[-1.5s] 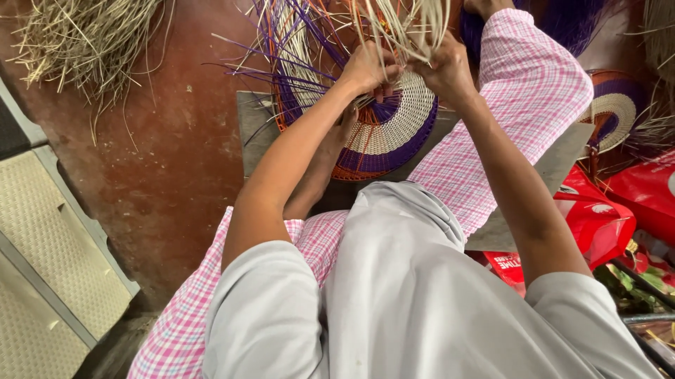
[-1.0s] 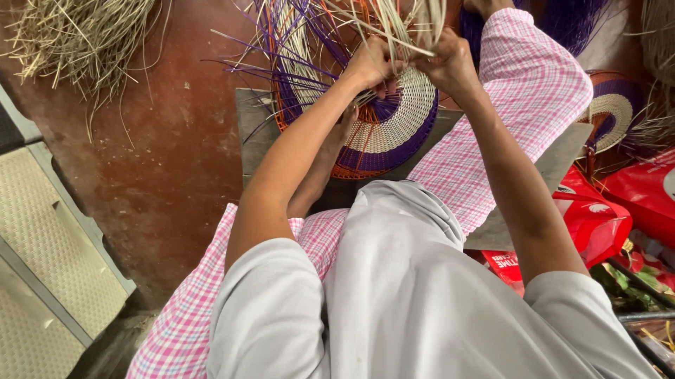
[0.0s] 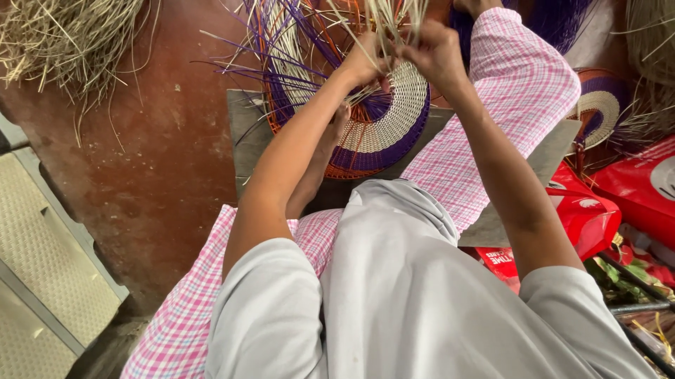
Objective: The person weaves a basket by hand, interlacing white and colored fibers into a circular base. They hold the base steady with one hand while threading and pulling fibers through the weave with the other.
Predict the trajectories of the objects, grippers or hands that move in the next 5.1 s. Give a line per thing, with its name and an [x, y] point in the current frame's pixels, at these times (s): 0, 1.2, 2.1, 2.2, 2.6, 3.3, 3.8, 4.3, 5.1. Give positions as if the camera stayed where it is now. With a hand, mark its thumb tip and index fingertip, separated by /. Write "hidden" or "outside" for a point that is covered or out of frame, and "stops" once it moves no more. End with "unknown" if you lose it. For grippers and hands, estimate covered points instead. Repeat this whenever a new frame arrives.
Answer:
round purple, white and orange woven basket base: [348, 100] [347, 100] [348, 99] [347, 98] [346, 98] [345, 101] [348, 94] [350, 102] [361, 120]
bunch of white weaving fibers: [393, 23] [380, 28] [383, 30] [376, 28] [380, 30] [379, 34] [381, 20] [386, 19] [393, 33]
left hand: [401, 62]/[402, 60] [402, 59]/[387, 50] [402, 64]/[385, 50] [405, 57]/[395, 65] [384, 26]/[398, 45] [400, 41]/[402, 44] [410, 45]/[407, 52] [406, 40]/[401, 35] outside
right hand: [396, 49]/[400, 42] [397, 49]/[399, 43] [405, 40]/[411, 42] [397, 23]/[397, 33] [410, 36]/[410, 39] [398, 68]/[407, 67] [410, 30]/[409, 20] [418, 27]/[414, 26] [456, 122]/[454, 119]

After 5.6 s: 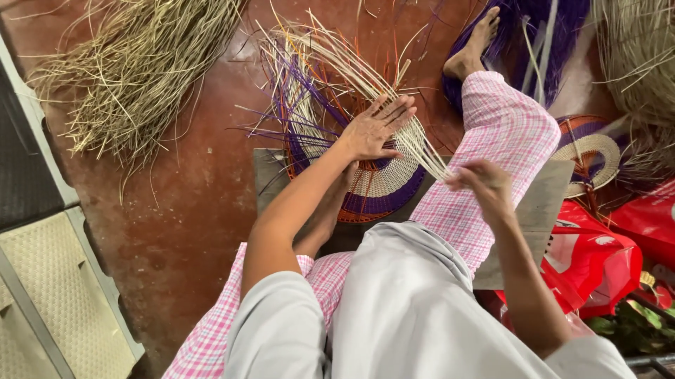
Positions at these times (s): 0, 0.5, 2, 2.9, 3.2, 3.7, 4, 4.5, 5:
round purple, white and orange woven basket base: [356, 156] [351, 151] [351, 148] [352, 150] [351, 147] [349, 144] [349, 145] [347, 143] [348, 138]
left hand: [405, 160]/[414, 109] [400, 165]/[414, 117] [395, 99]/[397, 97] unknown
right hand: [460, 171]/[457, 167] [552, 181]/[585, 159] [403, 106]/[401, 108] [419, 90]/[418, 96] [494, 56]/[479, 69] [389, 117]/[382, 115] [384, 113]/[379, 114] [386, 103]/[380, 103] [397, 87]/[392, 87]

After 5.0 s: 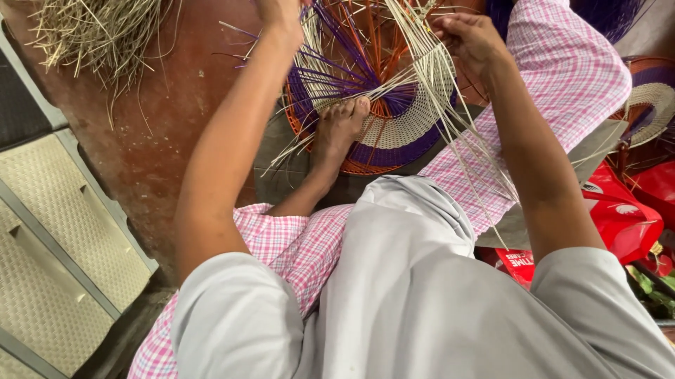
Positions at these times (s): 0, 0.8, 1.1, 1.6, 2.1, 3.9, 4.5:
round purple, white and orange woven basket base: [371, 94] [372, 89] [369, 84] [369, 86] [373, 81] [369, 70] [370, 70]
bunch of white weaving fibers: [424, 44] [424, 31] [424, 31] [424, 31] [424, 31] [429, 14] [432, 13]
left hand: [334, 7]/[340, 22] [370, 29]/[371, 41] [353, 64]/[356, 67] [391, 92]/[381, 83] [381, 33]/[368, 33] [400, 13]/[394, 14] [353, 59]/[351, 62]
right hand: [444, 24]/[437, 24] [471, 12]/[462, 20] [468, 15]/[459, 22] [462, 14]/[453, 20] [463, 19]/[454, 23] [397, 47]/[394, 29] [407, 46]/[408, 48]

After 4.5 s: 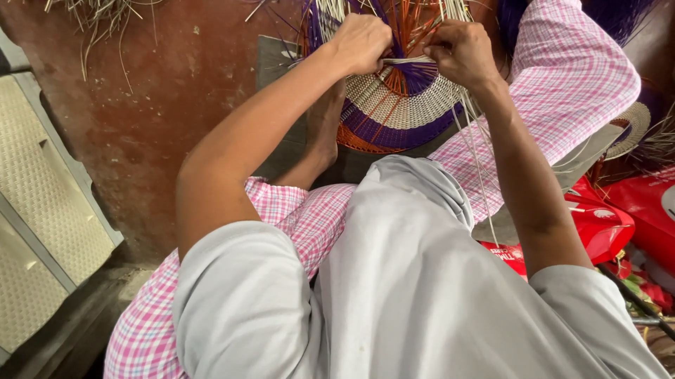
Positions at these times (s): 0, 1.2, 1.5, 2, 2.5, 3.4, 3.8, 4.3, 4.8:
round purple, white and orange woven basket base: [386, 66] [386, 69] [385, 66] [388, 68] [392, 70] [388, 72] [391, 73] [388, 83] [385, 86]
bunch of white weaving fibers: [456, 19] [451, 30] stops
left hand: [368, 53]/[367, 56] [367, 51]/[369, 57] [370, 50]/[369, 52] [410, 44]/[405, 53] [369, 55]/[358, 61] [424, 23]/[419, 33] [337, 32]/[342, 35] [466, 53]/[479, 39] [459, 59]/[450, 54]
right hand: [427, 48]/[429, 50] [420, 25]/[422, 27] outside/[464, 4] [476, 34]/[471, 23] [483, 41]/[478, 23] [480, 44]/[476, 29] [479, 48]/[475, 30] [472, 38]/[463, 54] [470, 33]/[468, 36]

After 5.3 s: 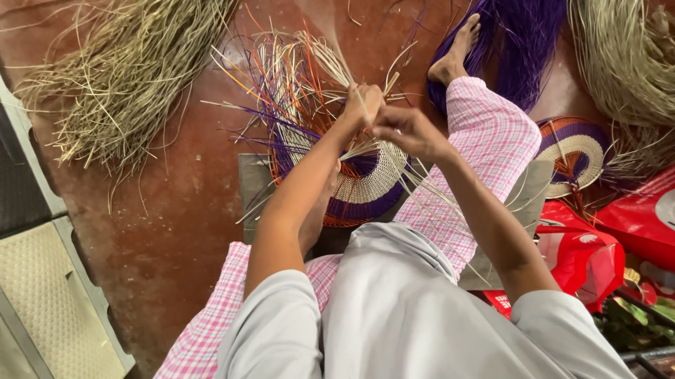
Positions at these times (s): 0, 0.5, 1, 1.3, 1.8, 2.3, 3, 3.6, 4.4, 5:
round purple, white and orange woven basket base: [340, 159] [339, 157] [339, 156] [338, 154] [340, 154] [339, 154] [342, 151] [339, 148] [339, 145] [340, 150]
left hand: [378, 97]/[383, 113] [374, 100]/[371, 111] [389, 112]/[379, 107] [388, 117]/[377, 98] [386, 110]/[378, 93] [375, 98]/[380, 80] [394, 84]/[391, 112] [363, 133]/[362, 139] [362, 136]/[363, 141] [360, 138]/[363, 143]
right hand: [373, 134]/[375, 140] [392, 120]/[408, 133] [424, 49]/[458, 27] [404, 72]/[395, 80] [402, 71]/[421, 57] [386, 105]/[387, 115] [416, 56]/[428, 63] [391, 109]/[397, 116] [386, 104]/[383, 106] [385, 107]/[387, 109]

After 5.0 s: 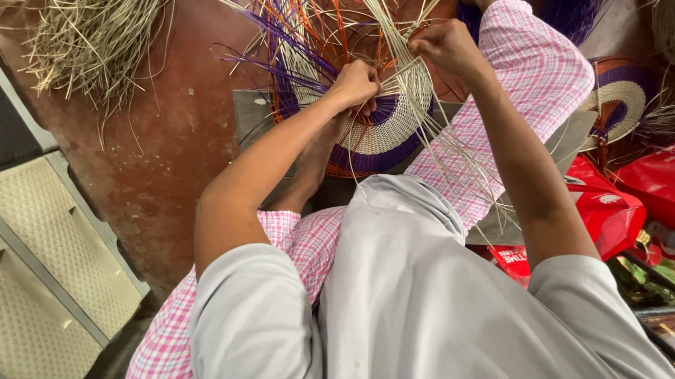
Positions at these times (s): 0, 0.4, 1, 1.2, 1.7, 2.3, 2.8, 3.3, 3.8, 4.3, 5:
bunch of white weaving fibers: [402, 51] [401, 49] [398, 55] [398, 53] [396, 62] [400, 64] [395, 37] [400, 32] [392, 28] [393, 35] [396, 30]
left hand: [377, 87]/[380, 93] [372, 90]/[367, 101] [296, 115]/[294, 124] [285, 138]/[288, 136] [368, 77]/[361, 85] [396, 72]/[395, 74] [395, 76]/[393, 77] [396, 76]/[390, 82] [397, 74]/[390, 75] [395, 73]/[388, 71] [398, 69]/[388, 64]
right hand: [411, 46]/[412, 49] [394, 77]/[390, 86] [362, 111]/[353, 92] [362, 109]/[352, 91] [418, 54]/[415, 60] [415, 88]/[397, 67] [395, 57]/[397, 60] [395, 56]/[403, 57] [391, 48]/[392, 48] [403, 65]/[411, 64] [400, 44]/[399, 47]

